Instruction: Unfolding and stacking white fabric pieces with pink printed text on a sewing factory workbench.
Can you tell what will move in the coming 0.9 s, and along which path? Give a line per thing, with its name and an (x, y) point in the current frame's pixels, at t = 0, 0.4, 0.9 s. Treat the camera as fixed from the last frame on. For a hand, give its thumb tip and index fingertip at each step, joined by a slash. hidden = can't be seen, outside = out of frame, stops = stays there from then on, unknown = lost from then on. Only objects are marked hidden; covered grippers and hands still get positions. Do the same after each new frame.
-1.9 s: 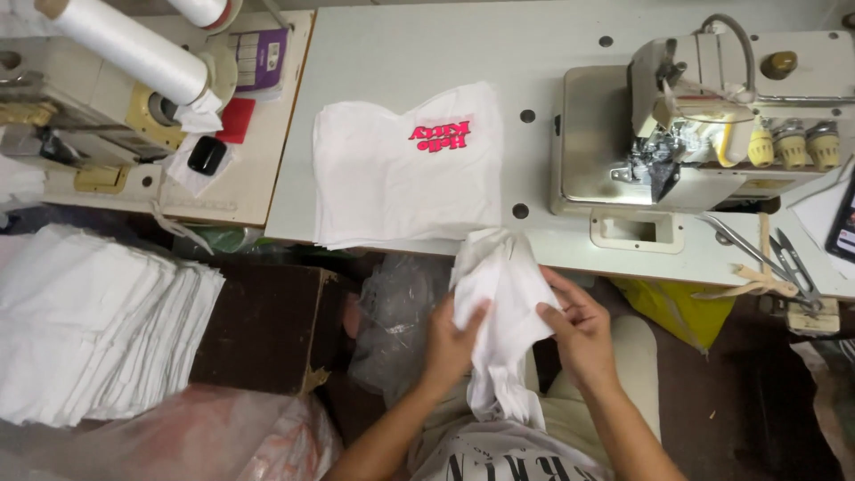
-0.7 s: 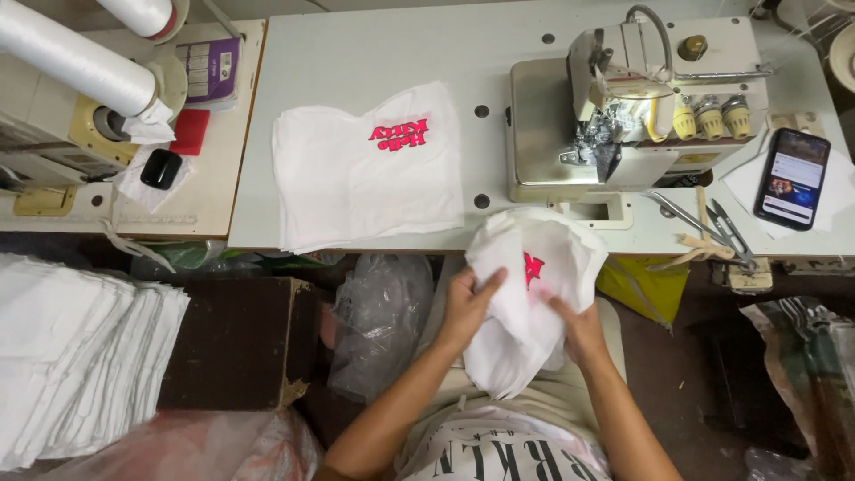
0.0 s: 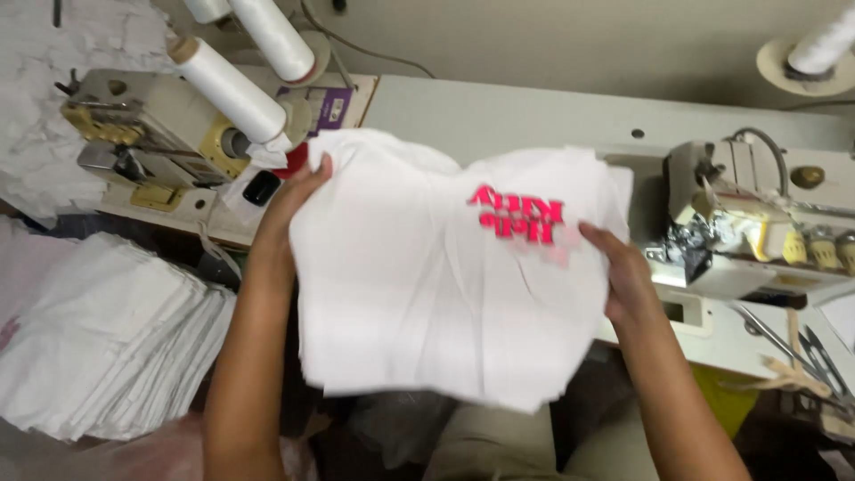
stack of white fabric pieces with pink Hello Kitty print: (452, 267) (451, 222) (444, 234)
left hand: (332, 156)/(338, 160) (381, 232)/(351, 212) (474, 210)/(466, 189)
right hand: (582, 227)/(575, 228) (514, 244)/(547, 213) (493, 295)/(488, 266)

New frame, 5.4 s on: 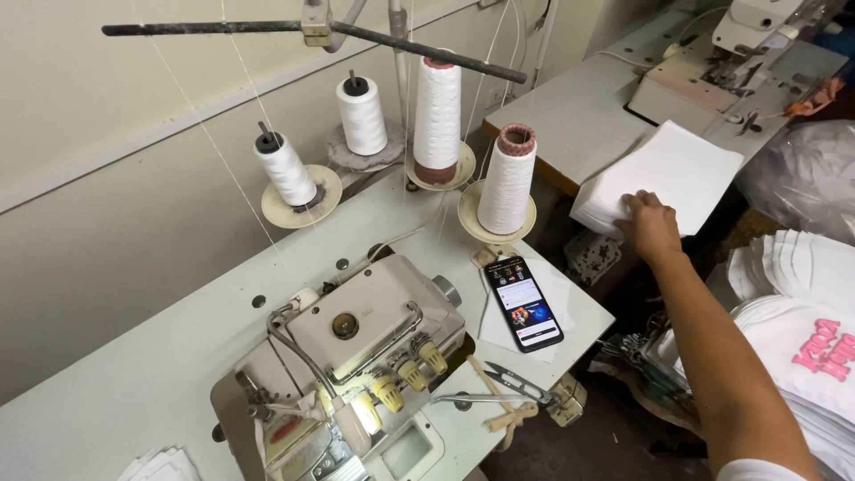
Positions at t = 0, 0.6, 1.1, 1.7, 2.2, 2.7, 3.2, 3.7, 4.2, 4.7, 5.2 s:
stack of plain white fabric pieces: (661, 180) (681, 168) (713, 365) outside outside outside outside outside stops
right hand: (619, 222)/(625, 196) (696, 180)/(695, 161) (756, 335)/(725, 302) outside outside outside outside outside outside outside outside

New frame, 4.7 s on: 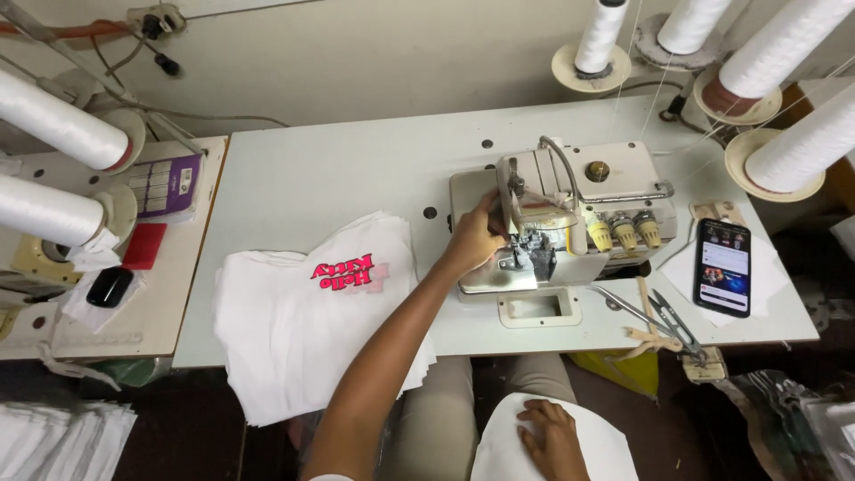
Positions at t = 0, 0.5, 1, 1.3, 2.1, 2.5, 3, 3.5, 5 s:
stack of plain white fabric pieces: (552, 444) (552, 444) (552, 444) (552, 444) (552, 444) (552, 444) (552, 444) (552, 444) (576, 452)
white fabric piece with pink Hello Kitty print: hidden hidden (319, 318) (324, 316) (318, 332) (296, 339) (422, 344) (431, 331) (426, 333)
left hand: (505, 243)/(502, 191) (532, 267)/(534, 262) (387, 250)/(381, 254) (382, 249)/(380, 257) (269, 317)/(277, 307) (256, 275)/(258, 273) (482, 224)/(487, 226) (478, 232)/(477, 211) (524, 399)/(503, 402)
right hand: (520, 430)/(517, 420) (522, 428)/(520, 418) (524, 422)/(517, 415) (521, 421)/(516, 414) (400, 375)/(395, 368) (349, 355)/(357, 328) (495, 374)/(496, 377) (531, 385)/(527, 386) (637, 457)/(648, 455)

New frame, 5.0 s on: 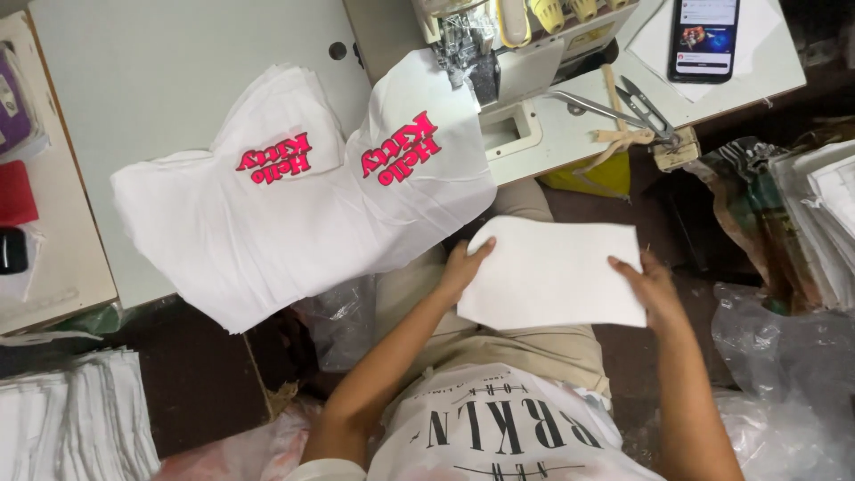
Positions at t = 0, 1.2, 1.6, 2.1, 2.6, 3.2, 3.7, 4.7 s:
stack of plain white fabric pieces: (553, 274) (535, 255) stops
white fabric piece with pink Hello Kitty print: (367, 200) (367, 200) (367, 200) (367, 200) (367, 200) (341, 240) (424, 317) (410, 196)
plain white fabric piece: hidden (532, 247) (523, 254) (467, 319) (398, 228) (378, 222) (464, 297) (425, 188)
left hand: (496, 239)/(478, 246) (466, 279)/(474, 274) (508, 238)/(509, 230) (363, 229)/(370, 231) (422, 60)/(410, 56) (332, 158)/(332, 154) (279, 245)/(279, 238) (419, 73)/(419, 69)
right hand: (613, 260)/(623, 255) (516, 297)/(507, 280) (528, 282)/(535, 252) (526, 331)/(517, 322) (478, 186)/(478, 182) (490, 243)/(488, 230) (564, 261)/(568, 259) (500, 184)/(506, 162)

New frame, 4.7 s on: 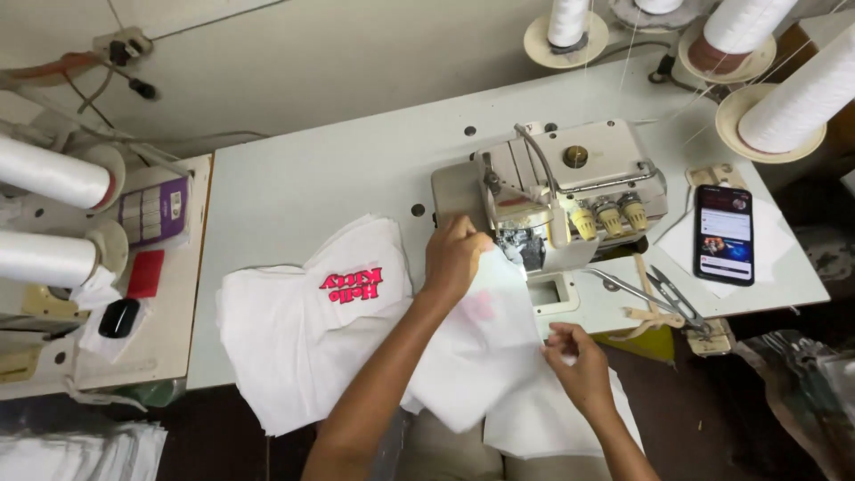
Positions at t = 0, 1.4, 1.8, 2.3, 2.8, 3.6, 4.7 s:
white fabric piece with pink Hello Kitty print: (461, 341) (410, 299) (409, 287) (420, 255) (437, 243) (420, 203) (420, 203)
plain white fabric piece: (474, 334) (428, 292) (433, 276) (443, 243) (445, 230) (432, 201) (432, 201)
dark metal thread snips: (675, 297) (675, 297) (675, 297) (675, 297) (675, 297) (674, 290) (640, 282)
left hand: (484, 246)/(484, 244) (417, 288)/(408, 261) (494, 264)/(483, 234) (485, 225)/(475, 190) (425, 222)/(412, 218) (351, 251)/(331, 237) (394, 260)/(386, 266)
right hand: (542, 344)/(549, 325) (515, 335)/(517, 335) (522, 326)/(521, 333) (516, 290)/(514, 300) (564, 301)/(562, 311) (702, 303)/(687, 289) (535, 335)/(522, 323)

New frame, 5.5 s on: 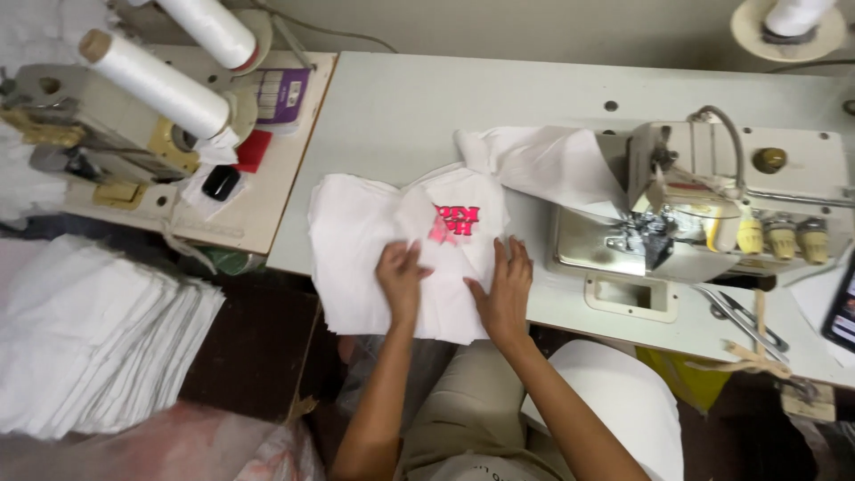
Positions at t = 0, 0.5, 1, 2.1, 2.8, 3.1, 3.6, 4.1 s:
white fabric piece with pink Hello Kitty print: (407, 257) (402, 256) (434, 249) (525, 290) stops
plain white fabric piece: hidden hidden hidden (620, 397) (623, 402) (619, 404) (623, 434) (562, 334)
left hand: (418, 243)/(413, 245) (376, 270)/(377, 258) (487, 151)/(485, 147) (548, 420)/(551, 409) (543, 404)/(553, 397) (559, 397)/(565, 392) (564, 350)/(570, 353) (630, 224)/(622, 222)
right hand: (469, 279)/(496, 239) (469, 285)/(465, 271) (479, 303)/(484, 298) (641, 417)/(637, 408) (591, 440)/(592, 425) (581, 441)/(589, 420) outside/(682, 473) (613, 345)/(616, 342)

